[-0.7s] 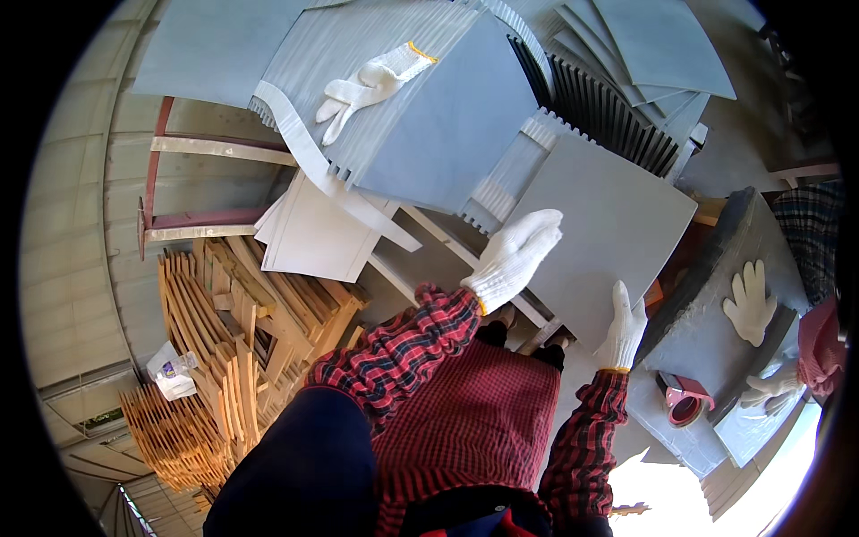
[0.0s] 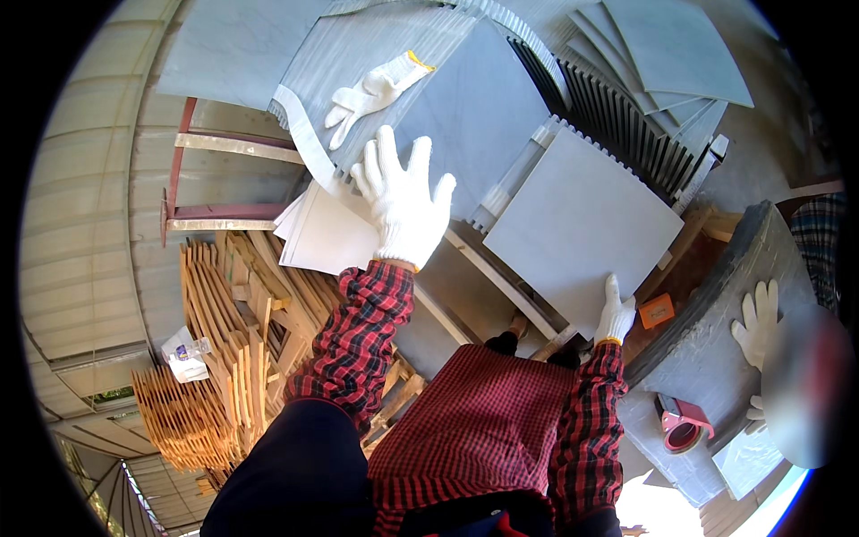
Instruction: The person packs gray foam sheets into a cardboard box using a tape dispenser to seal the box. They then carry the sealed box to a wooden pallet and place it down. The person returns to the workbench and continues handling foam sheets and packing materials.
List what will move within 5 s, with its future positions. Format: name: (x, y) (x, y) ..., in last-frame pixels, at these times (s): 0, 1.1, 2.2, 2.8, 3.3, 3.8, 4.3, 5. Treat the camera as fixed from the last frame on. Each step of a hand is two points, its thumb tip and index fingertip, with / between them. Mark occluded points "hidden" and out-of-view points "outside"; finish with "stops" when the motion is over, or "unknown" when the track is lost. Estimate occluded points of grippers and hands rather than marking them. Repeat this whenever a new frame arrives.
gray square sheet: (472, 118) (468, 115) (506, 126) (484, 129) (487, 131) (484, 129) stops
loose white work glove: (758, 329) (758, 329) (758, 329) (758, 329) (758, 329) (758, 329) (758, 329) (524, 201)
left hand: (445, 178)/(422, 140) (449, 171)/(428, 152) (473, 178)/(448, 170) (435, 153)/(417, 143) (434, 151)/(425, 143) (427, 146)/(414, 135) (425, 140)/(412, 132) (410, 131)/(411, 125)
right hand: (614, 276)/(626, 288) (606, 283)/(612, 288) (600, 287)/(608, 292) (589, 294)/(623, 303) (591, 285)/(612, 300) (590, 286)/(618, 290) (677, 303)/(718, 301) (526, 230)/(536, 214)

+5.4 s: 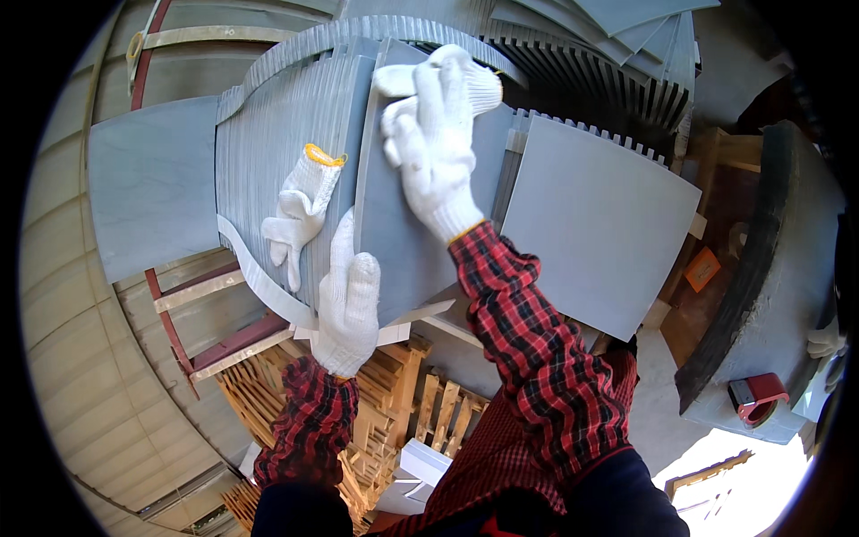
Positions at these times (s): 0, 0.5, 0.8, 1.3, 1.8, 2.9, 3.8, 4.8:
gray square sheet: (427, 181) (434, 169) (428, 185) (435, 171) (424, 177) (495, 196) (740, 439) (821, 406)
loose white work glove: (446, 83) (445, 274) (491, 94) (425, 282) (488, 156) (525, 271) stops
left hand: (359, 259)/(354, 220) (361, 249)/(352, 212) (354, 245)/(352, 209) (324, 248)/(363, 218) (380, 240)/(370, 201) (423, 319)/(446, 307) (607, 407)/(632, 378) (823, 343)/(811, 339)
right hand: (406, 123)/(418, 79) (409, 290)/(427, 257) (447, 136)/(458, 106) (381, 324)/(392, 277) (481, 156)/(486, 131) (475, 208)/(488, 201) outside/(688, 531) (786, 468)/(794, 453)

